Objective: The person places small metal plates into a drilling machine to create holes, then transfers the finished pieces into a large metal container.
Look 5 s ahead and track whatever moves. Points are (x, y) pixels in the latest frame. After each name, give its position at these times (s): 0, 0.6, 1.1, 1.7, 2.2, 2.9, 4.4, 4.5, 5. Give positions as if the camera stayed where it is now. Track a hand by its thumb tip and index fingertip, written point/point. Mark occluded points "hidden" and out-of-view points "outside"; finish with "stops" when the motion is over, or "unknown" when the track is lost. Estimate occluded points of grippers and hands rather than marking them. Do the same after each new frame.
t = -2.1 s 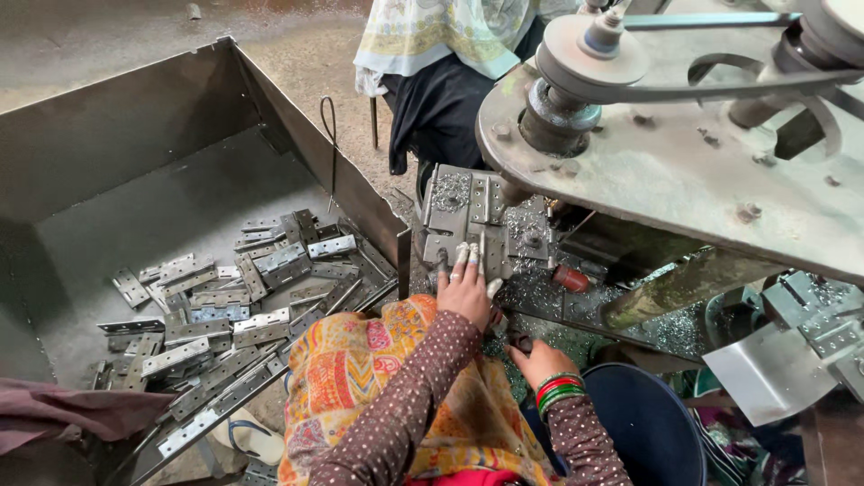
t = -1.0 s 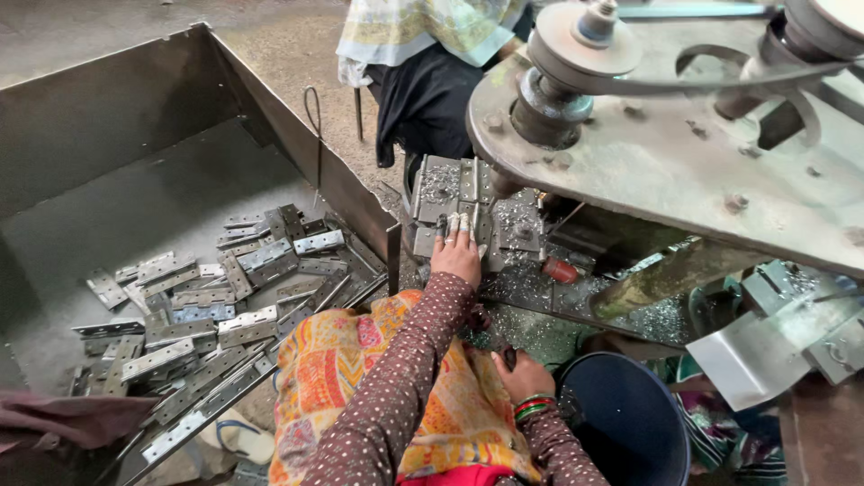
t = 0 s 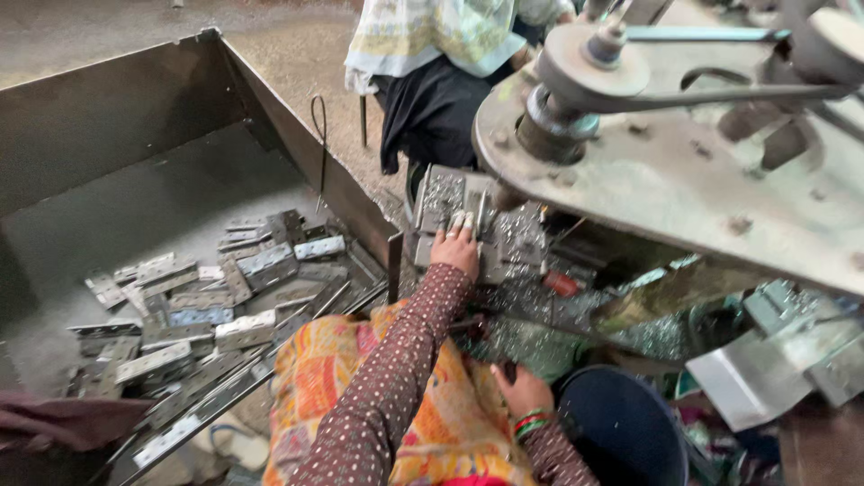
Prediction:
steel hinge plate with holes: (473, 213) (476, 201) (486, 255) (475, 254) (469, 232) (473, 207) (476, 200) stops
dark drill feed lever handle: (509, 370) (513, 359) (513, 343) (512, 345) (510, 360) (513, 344) (525, 348) stops
left hand: (472, 246)/(470, 232) (477, 238)/(473, 230) (491, 291)/(494, 276) (479, 288)/(473, 272) (472, 262)/(467, 249) (474, 238)/(471, 232) (255, 326)/(254, 320) (256, 325)/(257, 319) (249, 335)/(253, 317)
right hand: (493, 367)/(514, 375) (497, 355)/(518, 363) (497, 346)/(520, 358) (499, 346)/(518, 355) (493, 353)/(512, 359) (497, 354)/(516, 363) (506, 348)/(530, 358) stops

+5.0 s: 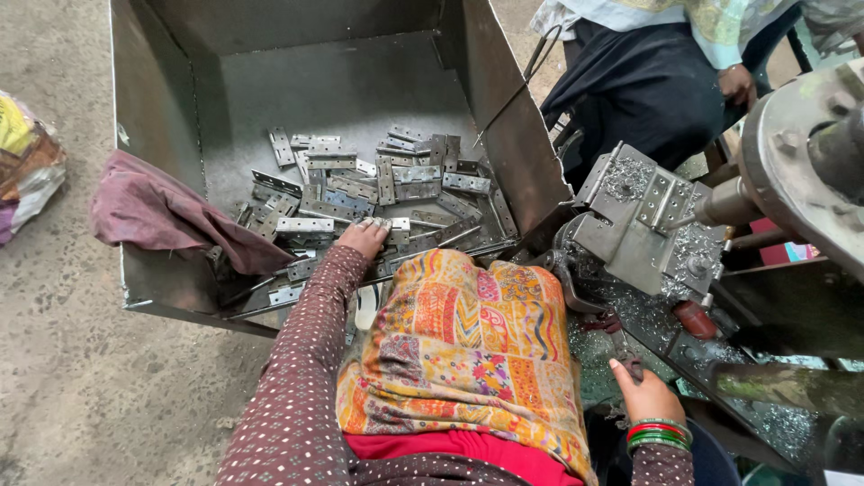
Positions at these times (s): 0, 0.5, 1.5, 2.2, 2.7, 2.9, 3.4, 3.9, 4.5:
steel hinge plate with holes: (663, 203) (663, 203) (663, 203) (663, 203) (669, 186) (672, 186) hidden hidden hidden
steel hinge plate with holes: (389, 229) (392, 220) (644, 249) (650, 239) (652, 227) (653, 228) (667, 211) (665, 218) (693, 253)
dark drill feed lever handle: (633, 370) (631, 373) (622, 366) (600, 385) (601, 382) (614, 375) (619, 365) (617, 372) (625, 366)
left hand: (377, 243)/(385, 228) (388, 227)/(392, 221) (624, 278)/(613, 257) (626, 266)/(618, 257) (629, 253)/(624, 244) (625, 259)/(621, 249) (626, 256)/(620, 249) (628, 256)/(624, 247) (657, 273)/(661, 262)
right hand: (615, 362)/(632, 382) (614, 367)/(630, 382) (606, 366)/(623, 385) (584, 378)/(601, 393) (586, 374)/(603, 391) (604, 365)/(612, 382) (605, 363)/(618, 382) (602, 367)/(613, 383) (610, 359)/(617, 380)

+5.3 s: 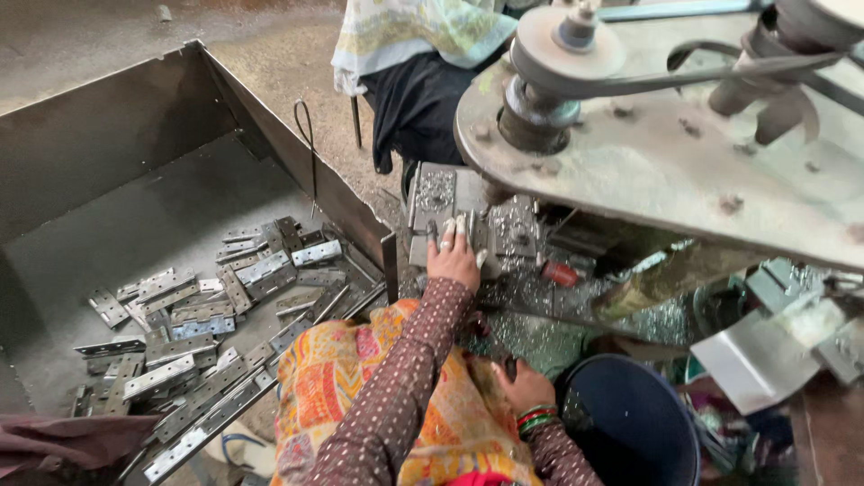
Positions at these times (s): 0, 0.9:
steel hinge plate with holes: (466, 231) (467, 210)

